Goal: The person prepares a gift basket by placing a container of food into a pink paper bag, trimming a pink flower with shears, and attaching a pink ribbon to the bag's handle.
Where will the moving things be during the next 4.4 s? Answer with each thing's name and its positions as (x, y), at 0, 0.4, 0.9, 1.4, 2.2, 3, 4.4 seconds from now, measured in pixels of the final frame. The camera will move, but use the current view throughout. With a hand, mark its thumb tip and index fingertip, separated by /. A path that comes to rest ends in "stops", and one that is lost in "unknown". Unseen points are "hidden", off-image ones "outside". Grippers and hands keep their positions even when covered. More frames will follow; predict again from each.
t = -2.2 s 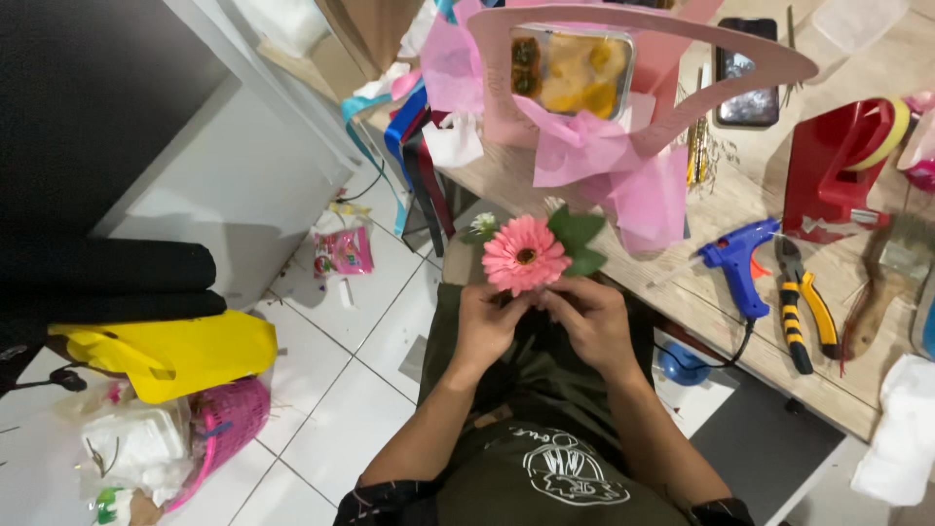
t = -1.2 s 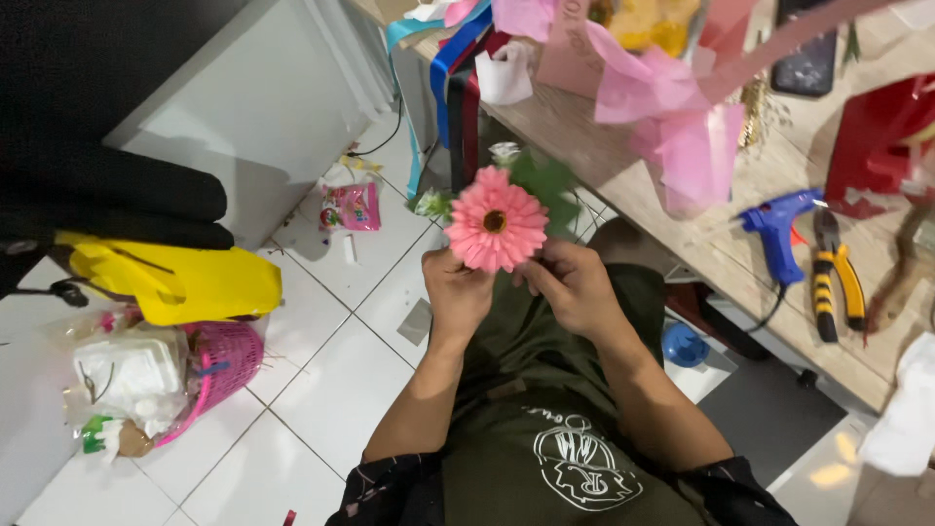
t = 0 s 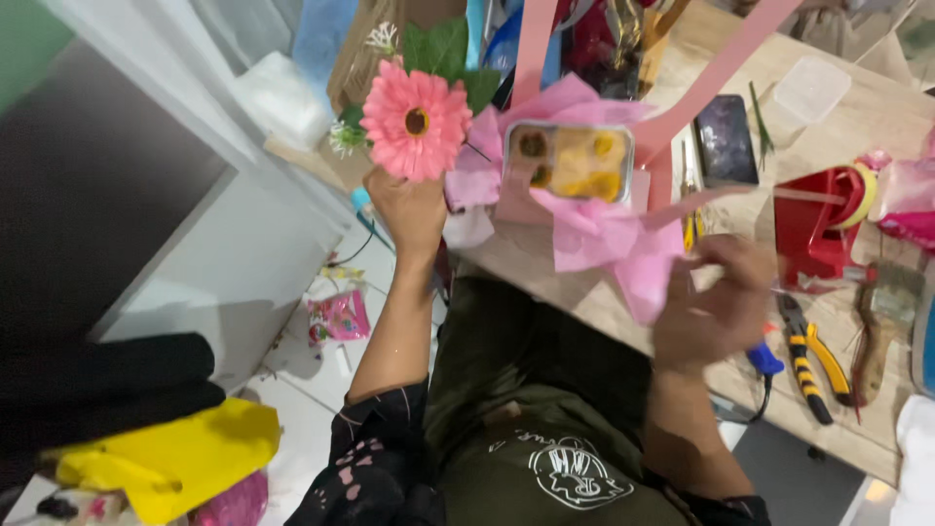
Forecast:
pink flower bunch with green leaves: (416, 121) (450, 117) (437, 177) (471, 191) (463, 197) (473, 207) (479, 189)
pink paper gift bag with lettered handles: (584, 175) (593, 167) (600, 162) (605, 167) (600, 173) stops
left hand: (434, 148)/(436, 170) (460, 129)/(462, 149) (457, 179)/(458, 199) (460, 196)/(463, 216) (475, 207)/(478, 225) (483, 211)/(486, 230) (480, 202)/(482, 220)
right hand: (690, 248)/(707, 250) (779, 83)/(766, 105) (790, 68)/(798, 18) (792, 97)/(797, 50) (792, 103)/(790, 66) (787, 102)/(785, 63) (785, 98)/(795, 52)

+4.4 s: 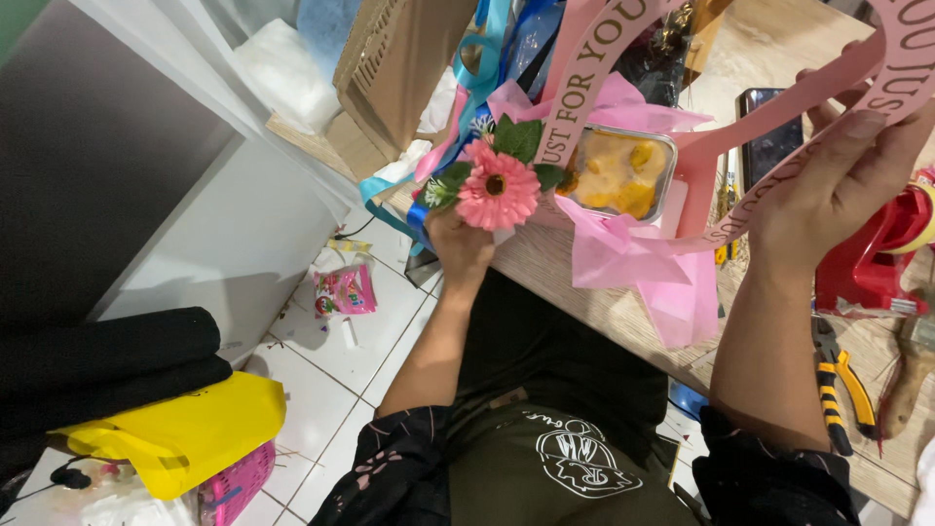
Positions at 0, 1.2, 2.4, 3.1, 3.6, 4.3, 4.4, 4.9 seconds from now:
pink flower bunch with green leaves: (495, 186) (506, 207) (497, 167) (517, 167) (531, 173) (530, 187) stops
pink paper gift bag with lettered handles: (631, 172) (622, 180) (588, 198) (616, 195) (648, 192) (654, 196) (649, 195) (652, 187)
left hand: (495, 197)/(495, 218) (443, 225)/(445, 187) (496, 174)/(505, 167) (522, 171)/(526, 175) (509, 154)/(518, 138) (587, 156)/(569, 2) (603, 174)/outside (600, 151)/(613, 105)
right hand: (875, 118)/(900, 62) (862, 99)/(861, 50) (708, 216)/(767, 206) (747, 190)/(802, 181) (832, 208)/(879, 211) (871, 204)/(934, 201) (794, 261)/outside (836, 175)/(817, 171)

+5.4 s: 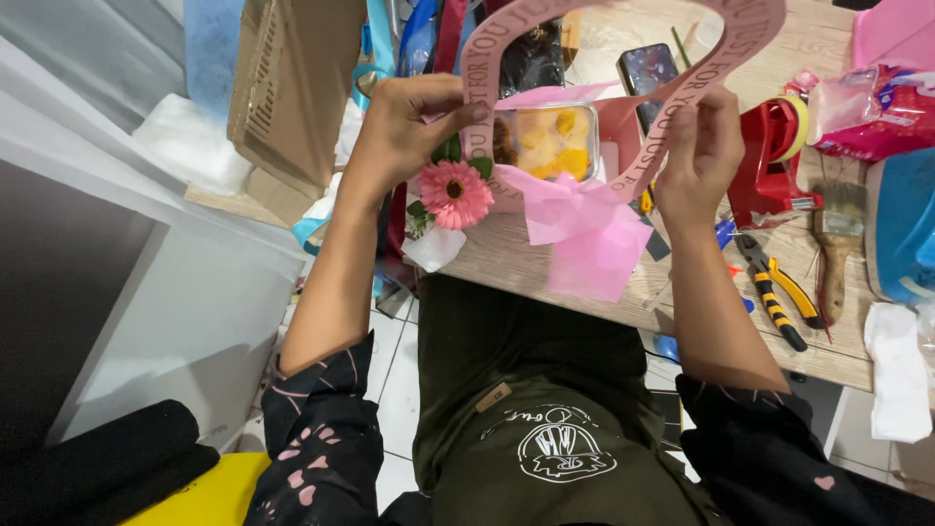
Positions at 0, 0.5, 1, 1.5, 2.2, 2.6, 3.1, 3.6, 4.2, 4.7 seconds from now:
pink paper gift bag with lettered handles: (555, 146) (563, 139) (563, 136) (564, 137) (567, 140) (566, 141) (567, 126) (575, 131) (583, 128) (594, 129)
left hand: (488, 110)/(496, 95) (483, 104)/(480, 95) (483, 91)/(479, 87) (479, 95)/(474, 88) (477, 98)/(474, 95) (636, 155)/(632, 106) (676, 99)/(687, 68) (679, 97)/(690, 81) (676, 111)/(680, 93) (683, 108)/(689, 99)
right hand: (692, 105)/(682, 99) (674, 110)/(685, 97) (669, 96)/(683, 77) (671, 93)/(685, 77) (675, 100)/(687, 93) (678, 90)/(690, 81) (678, 97)/(692, 88) (675, 106)/(692, 90) (804, 188)/(804, 195) (824, 209)/(822, 213)

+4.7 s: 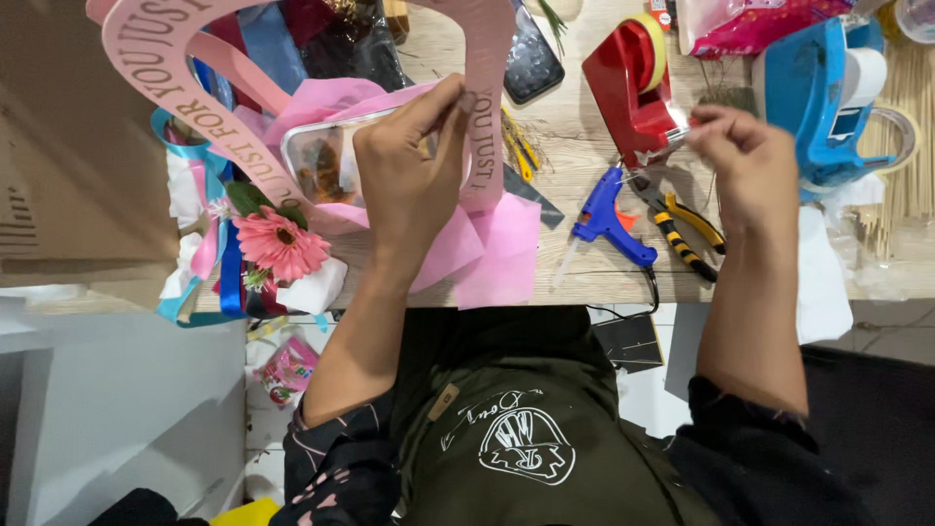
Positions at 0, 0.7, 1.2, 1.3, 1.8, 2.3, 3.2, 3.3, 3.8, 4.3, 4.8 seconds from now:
pink paper gift bag with lettered handles: (380, 149) (364, 156) (358, 153) (356, 153) (360, 151) (360, 155) (361, 160) (365, 160) (388, 155) (363, 162) (392, 156)
piece of clear tape: (681, 129) (532, 110) (508, 98) (506, 98) (488, 101) (487, 105) hidden hidden hidden hidden hidden
left hand: (468, 99)/(477, 82) (464, 103)/(470, 82) (463, 105)/(467, 79) (462, 104)/(468, 83) (462, 105)/(467, 84) (462, 108)/(474, 95) (464, 114)/(475, 94) (471, 118)/(468, 88) (477, 112)/(479, 96) (457, 125)/(456, 93) (484, 123)/(484, 105)
right hand: (692, 137)/(691, 143) (532, 135)/(545, 76) (512, 104)/(547, 69) (510, 103)/(545, 69) (488, 90)/(561, 38) (503, 105)/(505, 93) (527, 103)/(547, 65) (560, 93)/(577, 68) (612, 215)/(616, 215) (509, 167)/(522, 156) (587, 207)/(586, 210)

